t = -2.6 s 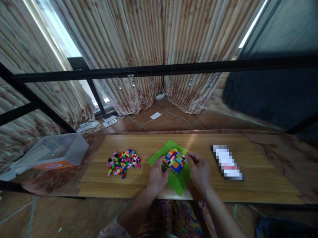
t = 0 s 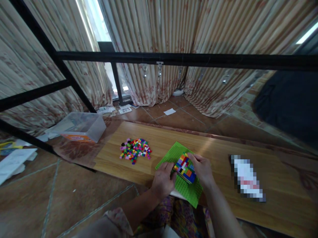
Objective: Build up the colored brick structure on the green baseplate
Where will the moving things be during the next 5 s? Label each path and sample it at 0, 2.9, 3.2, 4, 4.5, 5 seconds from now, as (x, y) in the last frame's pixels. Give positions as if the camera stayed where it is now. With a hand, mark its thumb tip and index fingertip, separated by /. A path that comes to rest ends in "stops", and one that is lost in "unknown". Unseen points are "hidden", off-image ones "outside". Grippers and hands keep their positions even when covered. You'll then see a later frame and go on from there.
right hand: (188, 154)/(185, 159) (149, 158)/(149, 160) (152, 158)/(148, 157) (189, 158)/(188, 158) (188, 157)/(190, 155) (187, 157)/(188, 155)

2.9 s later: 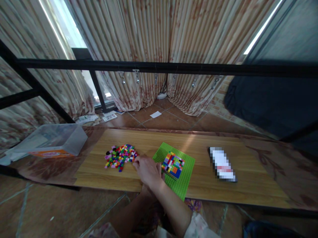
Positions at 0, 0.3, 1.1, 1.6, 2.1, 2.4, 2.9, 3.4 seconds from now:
right hand: (135, 163)/(136, 165) (138, 162)/(134, 162) (173, 156)/(172, 157) (172, 155)/(175, 154) (171, 155)/(172, 154) (172, 156)/(174, 153) (178, 159)/(178, 158) (142, 163)/(139, 161)

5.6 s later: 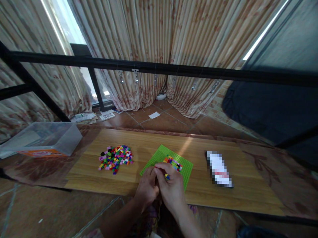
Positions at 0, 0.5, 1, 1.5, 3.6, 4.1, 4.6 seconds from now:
right hand: (157, 170)/(152, 168) (184, 165)/(184, 165) (175, 160)/(175, 160) (174, 160)/(175, 161) (132, 163)/(130, 161) (133, 163)/(128, 160) (148, 163)/(146, 161)

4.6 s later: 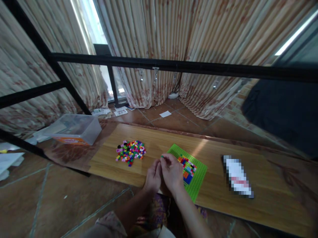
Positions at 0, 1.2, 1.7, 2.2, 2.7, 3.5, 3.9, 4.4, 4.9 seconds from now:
small white brick: (162, 156) (169, 159) (191, 165) (185, 160) (184, 159) hidden hidden hidden hidden
left hand: (161, 163)/(164, 160) (164, 165)/(166, 166) (167, 167)/(168, 168) (168, 168)/(169, 168) (169, 168)/(170, 169) (166, 167)/(169, 169) (166, 167)/(169, 172) stops
right hand: (162, 159)/(160, 157) (169, 160)/(167, 158) (192, 165)/(192, 166) (186, 160)/(185, 160) (185, 158)/(186, 158) (191, 165)/(191, 162) (171, 169)/(167, 166) stops

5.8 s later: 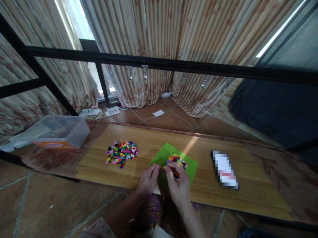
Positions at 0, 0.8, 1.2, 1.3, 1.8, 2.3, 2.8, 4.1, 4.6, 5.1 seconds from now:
small yellow brick: (164, 168) (175, 162) (181, 162) (181, 162) (179, 160) hidden hidden hidden hidden hidden
right hand: (168, 168)/(166, 168) (175, 166)/(173, 163) (184, 166)/(182, 163) (183, 166)/(182, 163) (180, 161)/(178, 161) (180, 160)/(180, 161) (181, 156)/(179, 155) (139, 161)/(137, 160) (134, 160)/(135, 161) (159, 162)/(160, 162)

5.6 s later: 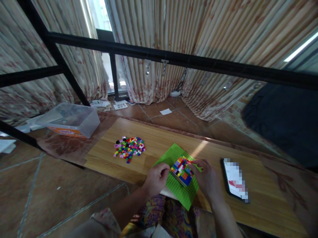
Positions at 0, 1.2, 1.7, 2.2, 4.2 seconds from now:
left hand: (168, 170)/(170, 174) (168, 171)/(171, 173) (168, 171)/(171, 173) (168, 171)/(171, 173) (174, 181)/(175, 180)
right hand: (191, 162)/(190, 164) (187, 162)/(187, 165) (189, 164)/(187, 164) (189, 158)/(184, 164) (151, 155)/(146, 155)

